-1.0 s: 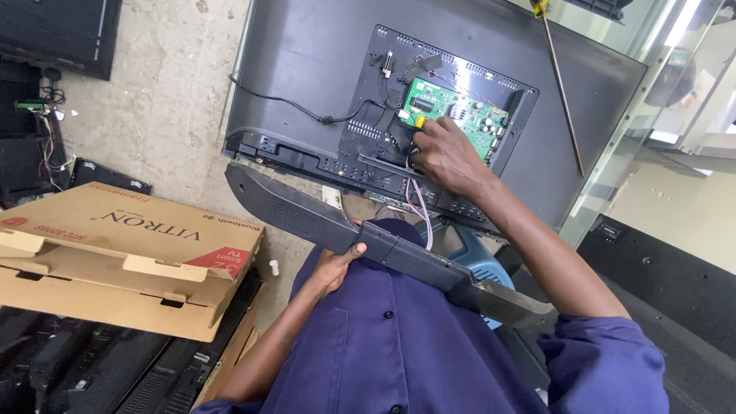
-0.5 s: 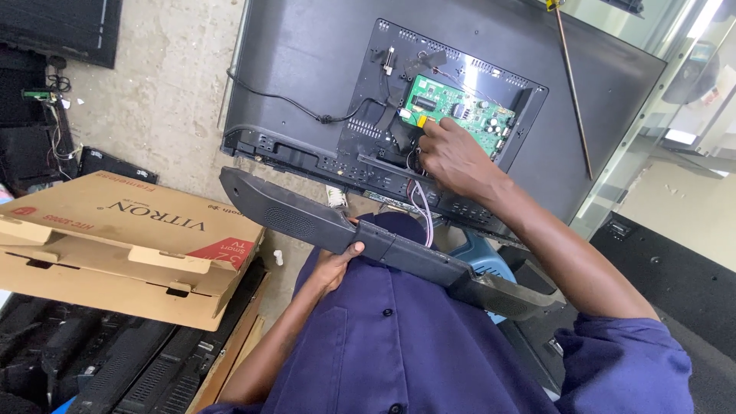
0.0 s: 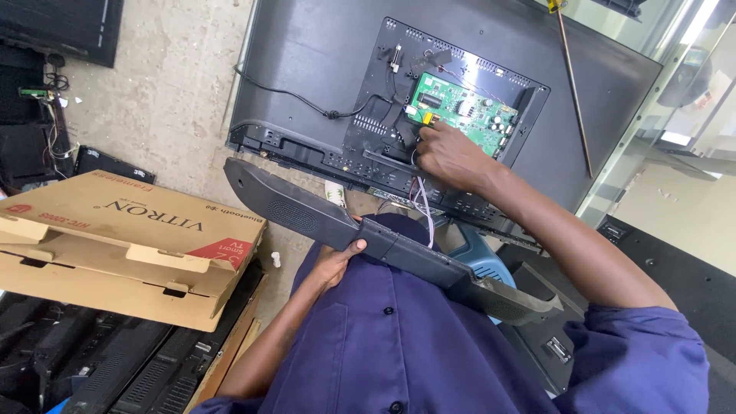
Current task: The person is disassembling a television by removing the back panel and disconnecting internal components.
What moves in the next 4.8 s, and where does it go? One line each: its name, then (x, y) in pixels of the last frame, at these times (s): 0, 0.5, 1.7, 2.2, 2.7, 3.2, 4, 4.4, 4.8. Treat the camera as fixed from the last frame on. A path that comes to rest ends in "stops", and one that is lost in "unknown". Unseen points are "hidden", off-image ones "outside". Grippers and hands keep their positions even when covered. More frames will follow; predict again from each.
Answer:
long black TV speaker cover: (382, 244) (376, 247) hidden hidden (330, 169) (368, 227) stops
pink and white speaker wires: (424, 200) (419, 204) hidden hidden hidden (412, 203) (409, 194) stops

